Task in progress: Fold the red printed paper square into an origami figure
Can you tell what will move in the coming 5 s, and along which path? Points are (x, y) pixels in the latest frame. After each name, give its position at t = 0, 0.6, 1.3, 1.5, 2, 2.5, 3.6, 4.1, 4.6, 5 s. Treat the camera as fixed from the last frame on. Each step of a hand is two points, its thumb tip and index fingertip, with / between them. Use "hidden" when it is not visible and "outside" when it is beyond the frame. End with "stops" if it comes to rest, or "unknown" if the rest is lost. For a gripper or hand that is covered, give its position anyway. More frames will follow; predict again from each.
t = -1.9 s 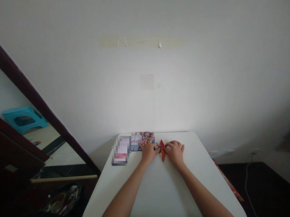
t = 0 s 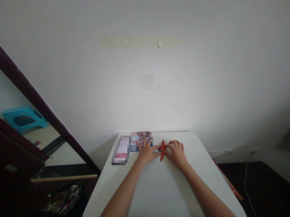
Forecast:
right hand: (165, 151)/(165, 148) (163, 159)/(166, 145) (168, 149)/(166, 146) (168, 147)/(166, 145) (166, 148)/(164, 144) (167, 147)/(165, 142) (166, 146)/(165, 141) (166, 146)/(165, 140) (172, 145)/(168, 137) (170, 150)/(163, 145)

